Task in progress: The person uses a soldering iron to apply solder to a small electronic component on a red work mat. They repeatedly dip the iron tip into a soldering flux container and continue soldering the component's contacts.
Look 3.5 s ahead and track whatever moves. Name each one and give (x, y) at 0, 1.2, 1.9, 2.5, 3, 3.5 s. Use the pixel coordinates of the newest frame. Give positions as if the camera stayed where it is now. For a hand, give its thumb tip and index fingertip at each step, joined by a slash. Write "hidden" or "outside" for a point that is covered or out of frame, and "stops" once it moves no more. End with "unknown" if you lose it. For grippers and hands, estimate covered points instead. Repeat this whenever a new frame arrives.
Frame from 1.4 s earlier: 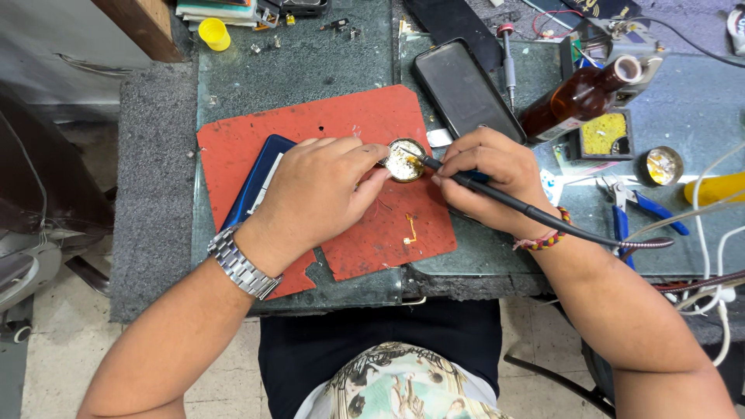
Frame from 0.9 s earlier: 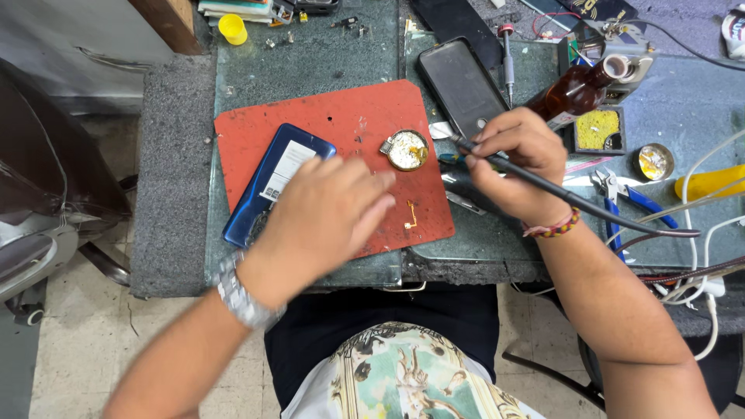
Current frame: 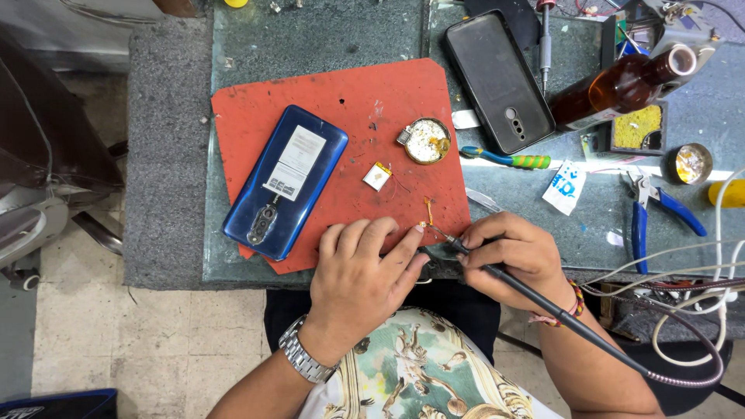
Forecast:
black soldering iron: (541, 303) (545, 310) (529, 292) (533, 288) (538, 300) (534, 303)
small orange flex cable component: (428, 214) (425, 224) (415, 246) (421, 237) stops
left hand: (423, 263)/(418, 230) (422, 255)/(418, 217) (405, 251)/(406, 236) (417, 236)/(403, 244) (409, 259)/(407, 237) (415, 259)/(413, 237)
right hand: (464, 268)/(470, 263) (467, 268)/(478, 268) (474, 245)/(484, 241) (476, 240)/(486, 236) (474, 262)/(483, 258) (467, 275)/(473, 273)

